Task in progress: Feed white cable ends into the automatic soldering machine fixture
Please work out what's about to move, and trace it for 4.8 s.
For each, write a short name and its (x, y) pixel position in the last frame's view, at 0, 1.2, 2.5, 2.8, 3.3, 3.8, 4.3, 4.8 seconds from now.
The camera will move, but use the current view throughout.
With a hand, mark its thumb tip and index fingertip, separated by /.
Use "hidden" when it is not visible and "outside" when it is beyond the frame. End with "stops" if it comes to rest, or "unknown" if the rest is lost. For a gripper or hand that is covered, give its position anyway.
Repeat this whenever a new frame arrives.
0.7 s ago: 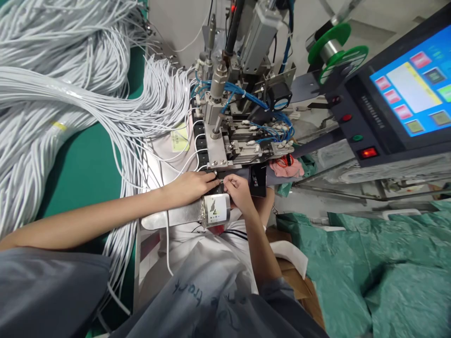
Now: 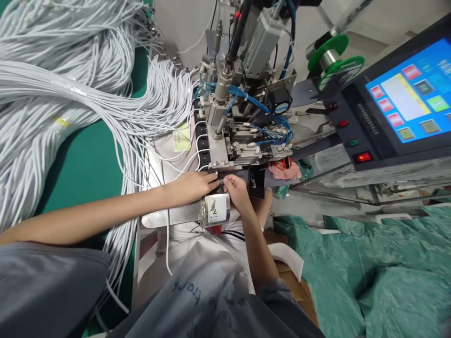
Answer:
white cable: (221, 180) (185, 181) stops
white cable: (168, 240) (198, 239) (223, 220) (224, 221) (226, 213) (225, 201) (219, 184) (220, 181)
left hand: (208, 186)/(218, 183) (228, 240)/(233, 230) (223, 216)/(233, 219) (222, 216)/(231, 220) (221, 213)/(225, 214) (221, 203)/(224, 204) (210, 185)/(216, 181) (205, 185)/(220, 181)
right hand: (223, 178)/(224, 183) (196, 229)/(190, 235) (230, 215)/(226, 216) (228, 218)/(227, 216) (231, 207)/(225, 211) (231, 193)/(226, 204) (225, 181)/(223, 182) (223, 180)/(224, 184)

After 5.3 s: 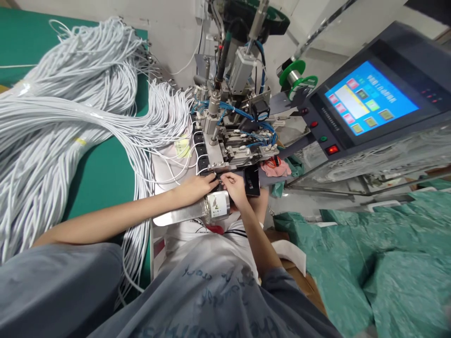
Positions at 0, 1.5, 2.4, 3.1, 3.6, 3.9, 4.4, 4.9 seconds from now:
white cable: (218, 179) (199, 182) (191, 173) stops
left hand: (207, 185)/(218, 181) (201, 178)/(201, 182) (223, 188)/(225, 193) (220, 193)/(223, 197) (216, 190)/(219, 192) (219, 192)/(219, 195) (208, 186)/(213, 184) (208, 185)/(218, 182)

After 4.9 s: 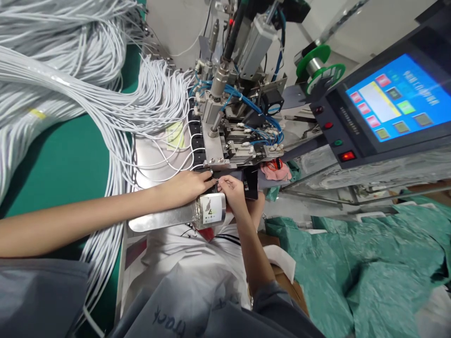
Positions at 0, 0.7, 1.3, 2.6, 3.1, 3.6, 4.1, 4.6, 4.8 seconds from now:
white cable: (216, 181) (214, 181) (191, 178) (178, 161) stops
white cable: hidden hidden hidden (122, 238) (207, 215) (222, 188) (219, 183) stops
left hand: (202, 184)/(214, 181) (202, 185)/(211, 183) (187, 167)/(190, 170) (207, 198)/(201, 198) (223, 207)/(227, 200) (218, 187)/(220, 192) (215, 184)/(218, 189) (214, 186)/(214, 193) (214, 186)/(213, 192)
right hand: (219, 179)/(219, 182) (217, 177)/(219, 184) (166, 223)/(164, 233) (123, 239)/(124, 249) (196, 212)/(190, 211) (220, 189)/(221, 184) (225, 182)/(220, 180) (222, 182)/(218, 189) (221, 182)/(219, 190)

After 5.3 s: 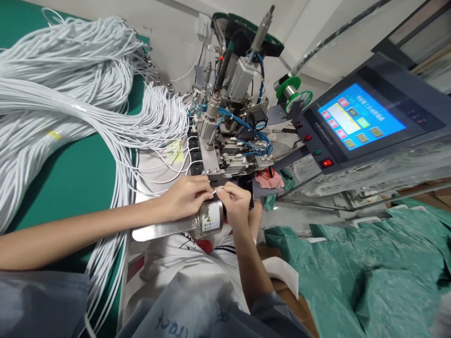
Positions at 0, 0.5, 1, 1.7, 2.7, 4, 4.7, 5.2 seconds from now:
white cable: (214, 192) (215, 190) (216, 189) (213, 190) (212, 189) (210, 186) (209, 186) (205, 190)
left hand: (211, 193)/(211, 199) (211, 192)/(211, 198) (206, 191)/(212, 193) (200, 193)/(206, 192) (202, 194)/(210, 191) (201, 193)/(209, 190) (201, 192)/(209, 190) (191, 195)/(191, 199)
right hand: (217, 189)/(215, 198) (218, 187)/(219, 199) (221, 188)/(225, 204) (219, 189)/(216, 192) (215, 187)/(216, 190) (215, 185)/(214, 186) (213, 185)/(215, 190) (216, 183)/(218, 192)

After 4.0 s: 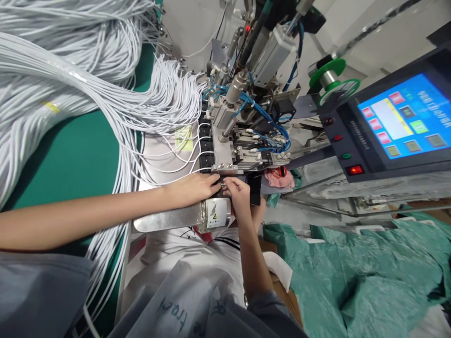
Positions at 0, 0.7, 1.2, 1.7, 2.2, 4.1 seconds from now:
white cable: (222, 184) (222, 184) (214, 185) (215, 185) (211, 174) (180, 167)
left hand: (210, 188)/(218, 185) (210, 188)/(218, 186) (199, 190)/(198, 193) (199, 190)/(199, 193) (196, 175)/(198, 177) (228, 196)/(231, 199)
right hand: (225, 181)/(223, 181) (223, 181)/(225, 186) (226, 179)/(227, 188) (223, 189)/(216, 183) (177, 231)/(171, 240) (235, 191)/(231, 187)

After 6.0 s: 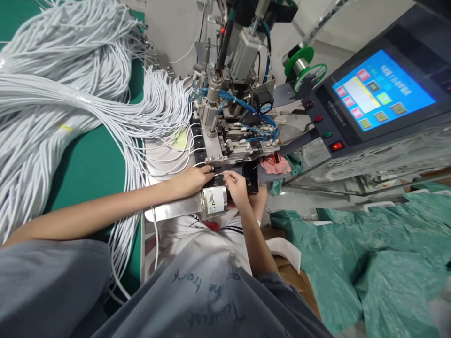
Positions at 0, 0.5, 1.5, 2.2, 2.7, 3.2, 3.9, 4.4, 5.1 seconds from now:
white cable: (218, 175) (218, 175) (216, 176) (202, 176) (185, 176) stops
white cable: (156, 239) (156, 239) (156, 239) (157, 243) (226, 194) (224, 190) (222, 187) (218, 175) (218, 175)
left hand: (207, 177)/(212, 179) (204, 179)/(215, 175) (201, 179)/(210, 178) (203, 179)/(198, 183) (224, 196)/(227, 200) (223, 193)/(225, 197) (219, 193)/(220, 195) (207, 179)/(209, 180) (205, 180)/(217, 175)
right hand: (224, 174)/(221, 175) (221, 175)/(220, 177) (219, 171)/(221, 180) (157, 238)/(151, 248) (227, 197)/(233, 194) (230, 192)/(225, 190) (228, 187)/(228, 199) (226, 175)/(222, 176) (220, 176)/(219, 177)

